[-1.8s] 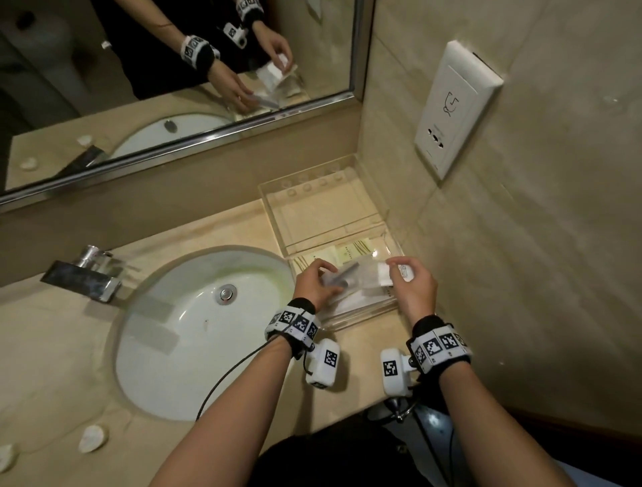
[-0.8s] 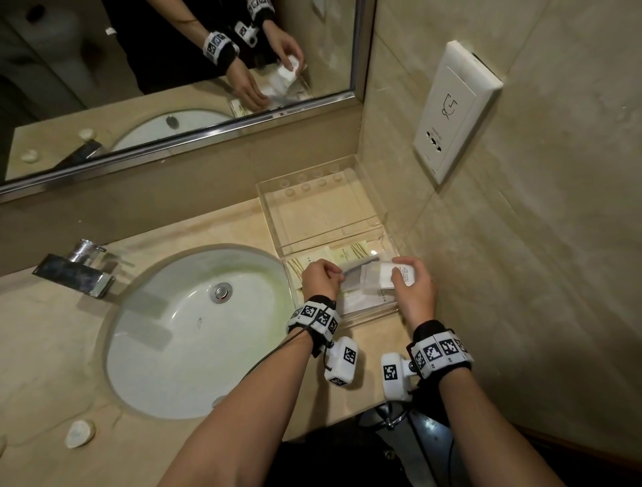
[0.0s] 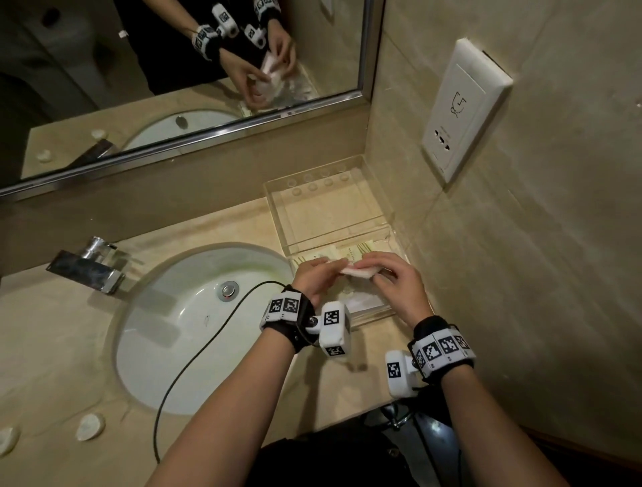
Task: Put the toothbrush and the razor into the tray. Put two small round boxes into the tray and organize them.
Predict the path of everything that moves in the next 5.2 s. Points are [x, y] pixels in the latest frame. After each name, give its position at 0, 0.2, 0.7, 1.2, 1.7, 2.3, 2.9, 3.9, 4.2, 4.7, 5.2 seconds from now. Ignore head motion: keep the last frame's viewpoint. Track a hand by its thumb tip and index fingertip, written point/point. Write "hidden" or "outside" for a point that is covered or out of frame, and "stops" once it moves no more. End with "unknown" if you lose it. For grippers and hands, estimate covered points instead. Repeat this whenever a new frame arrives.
small white packet with red stripe: [360, 271] [342, 275] [364, 266] [367, 269] [364, 273] [358, 275] [366, 270] stops
left hand: [351, 261]/[341, 263] [345, 261]/[330, 254] [332, 270]/[327, 264] [337, 278]/[342, 273] [314, 276]/[320, 264] [322, 281]/[331, 260] [337, 279]/[344, 264] [341, 284]/[348, 274] [331, 282]/[333, 264] [298, 269]/[301, 262] [86, 372]/[92, 368]
right hand: [373, 278]/[360, 265] [383, 267]/[368, 249] [390, 255]/[390, 254] [381, 270]/[384, 253] [370, 278]/[362, 268] [340, 288]/[350, 265] [355, 278]/[366, 263] [352, 277]/[371, 251] [353, 278]/[374, 255] [330, 261]/[351, 244] [123, 338]/[127, 328]

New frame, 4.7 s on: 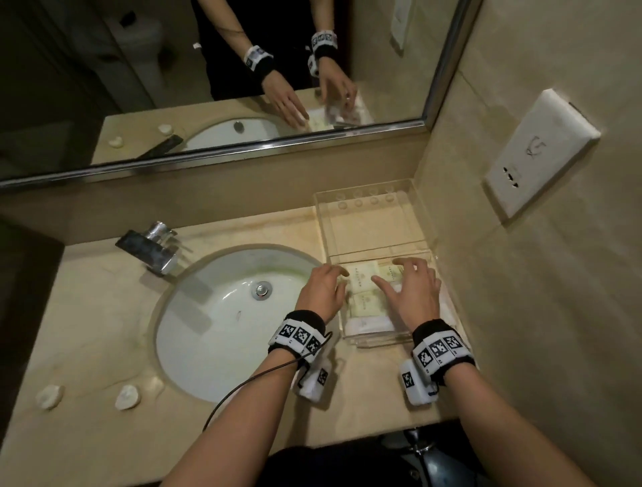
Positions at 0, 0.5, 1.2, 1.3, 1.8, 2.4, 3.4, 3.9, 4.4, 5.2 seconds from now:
small round white box: [49, 397] [49, 397] [54, 394] [56, 396] [107, 348] [274, 277] [360, 276] [361, 275] [368, 272] [410, 265]
small round white box: [127, 398] [122, 398] [116, 400] [118, 398] [141, 342] [311, 276] [424, 263] [422, 264] [420, 263] hidden
left hand: [344, 280]/[346, 274] [137, 346]/[143, 343] [54, 413]/[37, 385] [48, 414]/[41, 387] [111, 357]/[93, 341] [272, 282]/[279, 269] [368, 277]/[366, 270] [369, 276]/[368, 269] [365, 267]/[364, 263] [383, 263]/[388, 260]
right hand: [376, 276]/[396, 263] [177, 320]/[181, 311] [118, 422]/[113, 394] [121, 418]/[116, 393] [136, 358]/[141, 338] [298, 283]/[313, 273] [426, 267]/[430, 259] [431, 275]/[429, 260] [421, 266]/[422, 257] [416, 264]/[419, 260]

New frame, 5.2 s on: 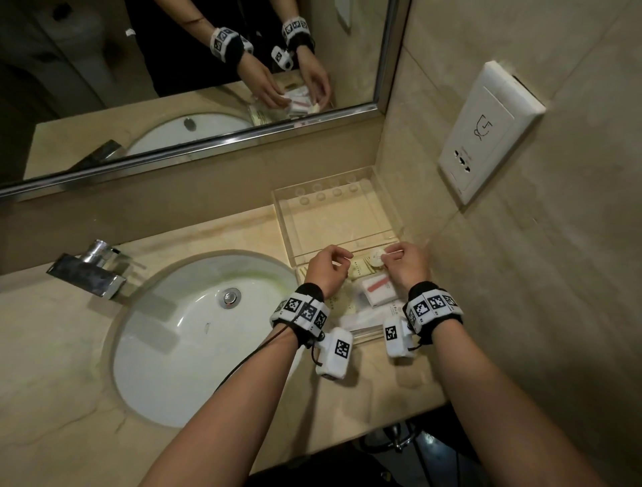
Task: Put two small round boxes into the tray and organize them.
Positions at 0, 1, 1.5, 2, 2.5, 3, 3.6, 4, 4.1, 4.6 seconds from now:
small white packet with red stripe: [377, 289] [377, 289] [377, 289] [377, 289] [366, 290] [366, 288] hidden hidden hidden [362, 289]
left hand: [347, 260]/[352, 256] [386, 277]/[379, 256] [373, 275]/[374, 259] [358, 265]/[367, 252] [312, 287]/[317, 273] [317, 292]/[327, 282] [322, 293]/[326, 289] [317, 300]/[327, 278] [318, 300]/[328, 279] [323, 297]/[325, 280]
right hand: [383, 256]/[386, 252] [394, 272]/[392, 256] [394, 271]/[394, 258] [391, 268]/[389, 258] [369, 282]/[369, 272] [357, 291]/[362, 275] [347, 279]/[349, 272] [345, 278]/[349, 279] [346, 278]/[349, 279] [345, 305]/[359, 281]

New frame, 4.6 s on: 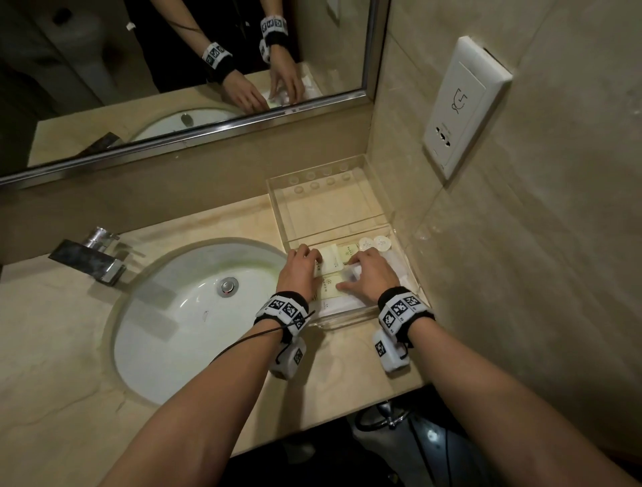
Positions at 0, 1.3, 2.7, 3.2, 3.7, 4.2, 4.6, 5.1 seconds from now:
small white packet with red stripe: [355, 272] [372, 269] [363, 273] [371, 272] [371, 272] [371, 272] [371, 272] [357, 274]
left hand: [316, 279]/[318, 263] [356, 282]/[361, 261] [335, 292]/[333, 282] [334, 326]/[324, 306] [316, 305]/[311, 294] [305, 304]/[311, 299] [304, 300]/[312, 295] [316, 296]/[324, 273]
right hand: [338, 286]/[351, 264] [382, 271]/[389, 253] [360, 267]/[360, 263] [348, 308]/[342, 297] [328, 301]/[323, 285] [332, 296]/[324, 286] [325, 293]/[325, 296] [350, 277]/[354, 264]

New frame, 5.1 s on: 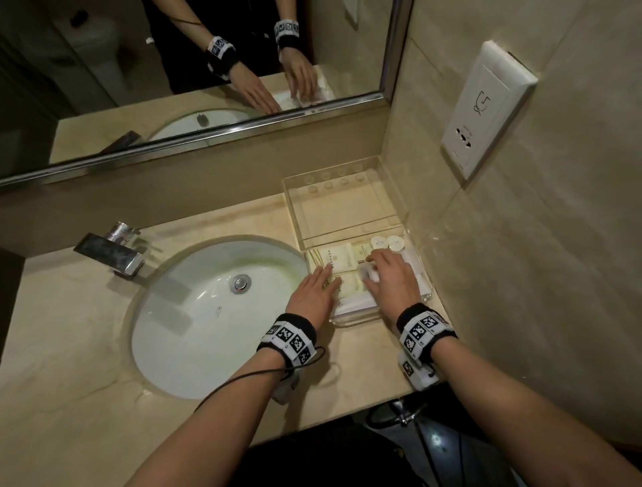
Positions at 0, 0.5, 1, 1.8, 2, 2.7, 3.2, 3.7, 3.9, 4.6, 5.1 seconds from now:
clear plastic drawer tray: [366, 276] [366, 276] [366, 276] [366, 276] [366, 276] [366, 276] [366, 275] [365, 272] [365, 266] [356, 239] [349, 221]
small white packet with red stripe: [373, 272] [391, 268] stops
left hand: [331, 293]/[339, 271] [336, 283]/[342, 272] [328, 286]/[336, 271] [313, 309]/[306, 310] [315, 314]/[309, 314] [323, 318]/[319, 311] [324, 315]/[319, 303] [319, 310]/[317, 293] [321, 305]/[321, 289] [316, 279]/[314, 268] [312, 258]/[314, 260]
right hand: [364, 275]/[369, 263] [359, 279]/[352, 260] [354, 272]/[350, 261] [405, 293]/[406, 292] [409, 312]/[412, 311] [404, 299]/[408, 306] [422, 290]/[416, 299] [421, 291]/[418, 298] [421, 284]/[417, 290] [411, 255]/[404, 261] [397, 234]/[393, 241]

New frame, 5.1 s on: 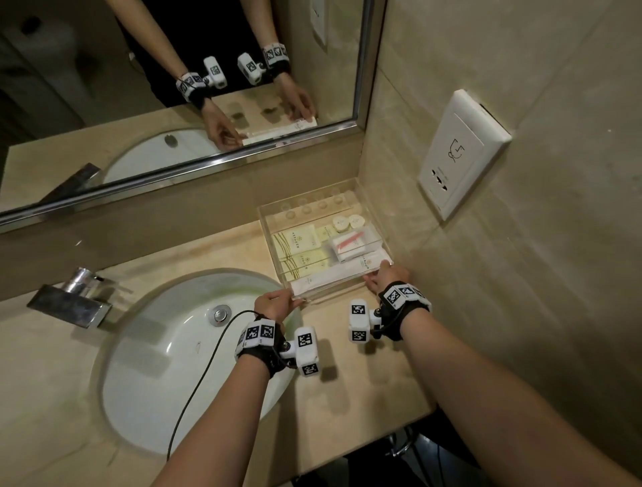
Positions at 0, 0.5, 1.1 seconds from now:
clear plastic drawer tray: [329, 251] [326, 242] [319, 231]
left hand: [293, 293]/[295, 295] [297, 287]/[304, 297] [294, 284]/[296, 281]
right hand: [379, 262]/[375, 266] [376, 256]/[369, 263] [366, 258]/[366, 256]

